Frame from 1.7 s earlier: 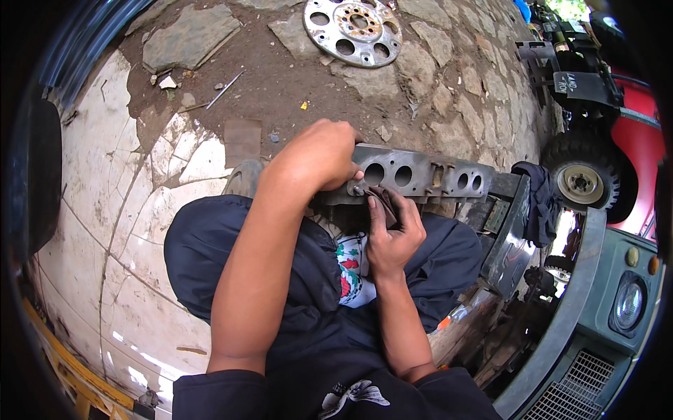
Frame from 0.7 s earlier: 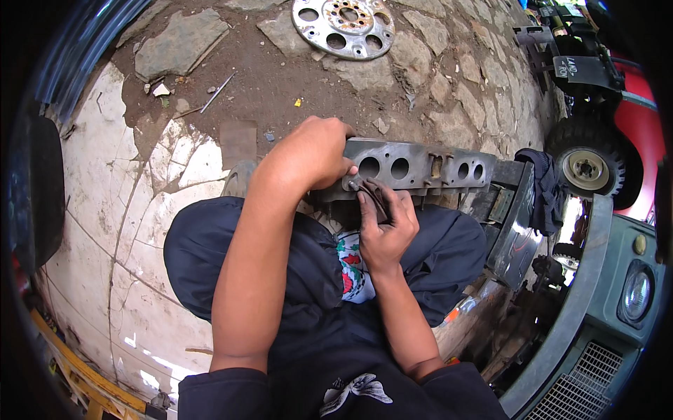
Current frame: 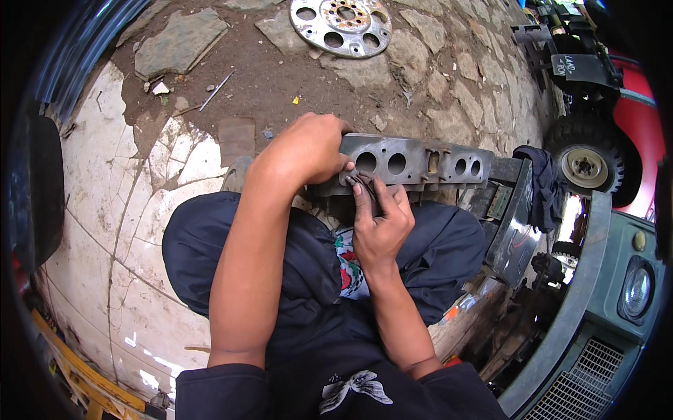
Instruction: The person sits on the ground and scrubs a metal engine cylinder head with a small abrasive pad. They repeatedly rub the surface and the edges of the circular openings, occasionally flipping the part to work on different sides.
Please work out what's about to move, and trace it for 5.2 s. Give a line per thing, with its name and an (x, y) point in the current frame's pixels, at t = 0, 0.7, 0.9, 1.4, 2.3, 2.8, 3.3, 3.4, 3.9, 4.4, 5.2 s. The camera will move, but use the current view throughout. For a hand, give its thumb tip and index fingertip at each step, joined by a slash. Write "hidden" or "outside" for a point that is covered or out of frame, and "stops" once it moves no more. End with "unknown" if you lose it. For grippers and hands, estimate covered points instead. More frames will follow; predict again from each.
small brown abrasive pad: (369, 193) (379, 188) (378, 190) (373, 191) (372, 187) (367, 191) (368, 183) (364, 177) (365, 171) stops
left hand: (345, 166)/(340, 136) (344, 165)/(341, 135) (344, 165)/(340, 135) (343, 165)/(340, 134) (345, 167)/(350, 125) (350, 124)/(340, 109) (347, 125)/(339, 114) (346, 125)/(338, 115) (341, 123)/(334, 118) (338, 126)/(330, 121) (338, 121)/(330, 113)
right hand: (360, 186)/(370, 171) (367, 183)/(375, 170) (365, 184)/(374, 169) (361, 187)/(370, 172) (362, 183)/(369, 171) (358, 186)/(367, 171) (360, 185)/(368, 166) (361, 183)/(368, 164) (362, 176)/(366, 158) (363, 173)/(366, 154) (359, 169)/(364, 153)

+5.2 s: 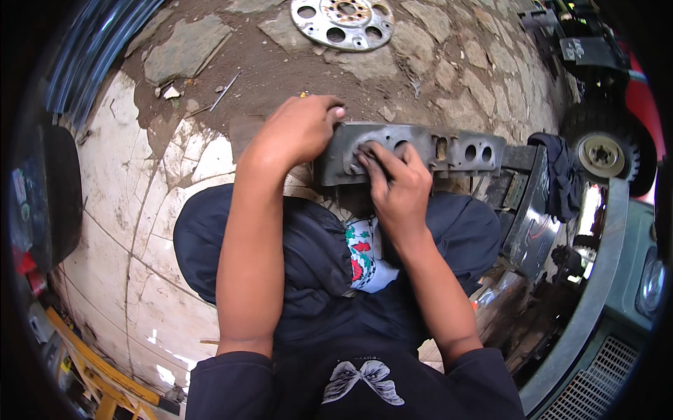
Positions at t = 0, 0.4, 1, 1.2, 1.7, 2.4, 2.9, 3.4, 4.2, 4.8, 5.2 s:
small brown abrasive pad: (367, 156) (355, 148) (342, 158) (392, 186) (418, 153) (405, 151) (409, 172) (339, 204) (398, 200) (387, 203) (378, 196)
gray metal cylinder head: (410, 153) (415, 152) (425, 150) stops
left hand: (341, 112)/(335, 106) (324, 106)/(320, 97) (318, 99)/(313, 95) (320, 94)/(313, 90) (348, 115)/(341, 110) (277, 116)/(281, 113) (325, 210)/(322, 201) (331, 191)/(323, 192) (313, 169)/(307, 182) (312, 166)/(300, 177) (338, 208)/(325, 206)
right hand: (365, 159)/(369, 142) (354, 159)/(357, 141) (351, 175)/(348, 154) (378, 183)/(387, 160) (397, 159)/(421, 131) (408, 146)/(403, 128) (411, 171)/(404, 154) (345, 212)/(354, 183) (388, 197)/(386, 175) (385, 198)/(379, 193) (373, 194)/(368, 185)

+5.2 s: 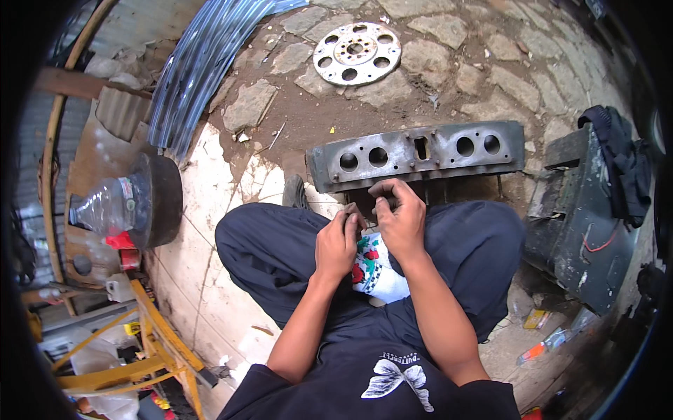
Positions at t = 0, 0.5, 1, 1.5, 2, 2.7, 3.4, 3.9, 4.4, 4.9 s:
small brown abrasive pad: (385, 202) (350, 212) (392, 193) (369, 166) (369, 174) (368, 174) (366, 170) (363, 165) (363, 159) (358, 154)
gray metal cylinder head: (417, 154) (417, 154) (417, 154) (412, 153) (406, 152) stops
left hand: (356, 214)/(352, 215) (312, 212)/(354, 211) (292, 171)/(306, 169) (350, 135)/(355, 132) (346, 137)/(349, 136) (343, 142)/(350, 140) stops
right hand: (380, 200)/(374, 191) (342, 225)/(350, 195) (383, 194)/(386, 175) (364, 172)/(363, 156) (365, 175)/(366, 159) (366, 180)/(368, 166) (364, 170)/(364, 155) (362, 166)/(361, 150) (363, 165)/(362, 151) (358, 160)/(359, 146)

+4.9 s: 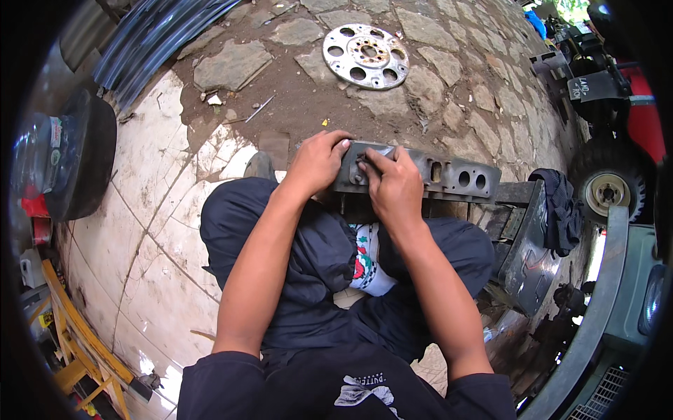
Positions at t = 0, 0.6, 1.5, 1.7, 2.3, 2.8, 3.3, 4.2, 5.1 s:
small brown abrasive pad: (367, 163) (403, 223) (389, 198) (386, 199) (386, 197) (386, 198) (386, 196) (351, 208) (327, 189)
left hand: (346, 145)/(347, 141) (323, 116)/(324, 111) (356, 166)/(341, 145) (356, 168)/(339, 145) (358, 178)/(345, 149) (358, 171)/(343, 148) (344, 154)/(344, 133) (340, 202)/(328, 180) (330, 186)/(336, 171)
right hand: (366, 169)/(370, 155) (391, 221)/(400, 203) (395, 193)/(390, 183) (391, 193)/(388, 182) (390, 192)/(391, 179) (389, 193)/(389, 181) (387, 192)/(388, 180) (368, 228)/(375, 209) (400, 201)/(398, 194)

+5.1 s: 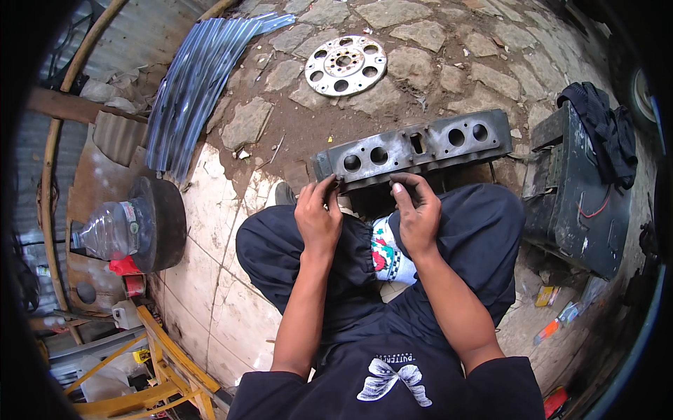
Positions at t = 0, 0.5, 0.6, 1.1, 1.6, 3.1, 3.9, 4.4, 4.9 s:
small brown abrasive pad: (331, 193) (331, 201) (327, 195) (347, 209) (360, 215) (458, 126) (457, 139) (466, 137) (456, 164)
left hand: (334, 190)/(332, 176) (338, 197)/(330, 183) (336, 192)/(325, 177) (351, 211)/(345, 194) (359, 234)/(354, 207) (324, 144)/(323, 139) (348, 140)/(346, 139) (356, 147)/(347, 143) (346, 146)/(346, 144)
right hand: (397, 183)/(395, 177) (400, 185)/(397, 180) (397, 184)/(395, 179) (351, 215)/(356, 193) (366, 223)/(363, 197) (455, 136)/(464, 114) (454, 149)/(456, 123) (459, 146)/(467, 124) (447, 169)/(450, 145)

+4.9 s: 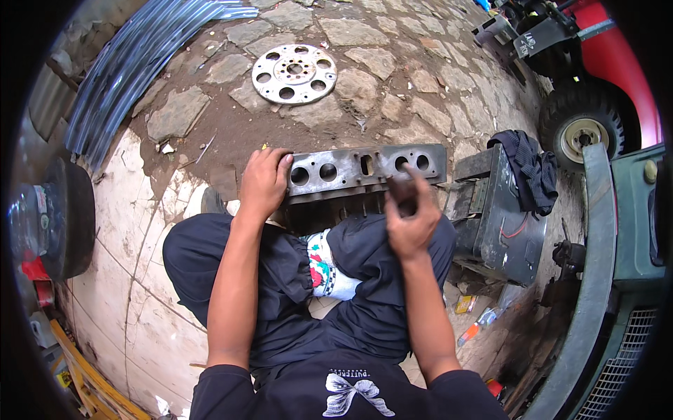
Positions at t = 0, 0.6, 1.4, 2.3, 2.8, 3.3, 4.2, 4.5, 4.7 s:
small brown abrasive pad: (402, 189) (345, 179) (334, 190) (338, 181) (341, 186) (339, 191) (344, 187) stops
left hand: (288, 157)/(286, 155) (297, 162)/(290, 153) (290, 163)/(286, 153) (288, 159)/(284, 155) (294, 158)/(289, 156) (295, 158)/(290, 155) (297, 158)/(291, 153) (302, 162)/(291, 152) (305, 164)/(292, 151)
right hand: (391, 192)/(400, 171) (355, 210)/(346, 175) (350, 214)/(340, 180) (349, 217)/(340, 181) (358, 215)/(345, 180) stops

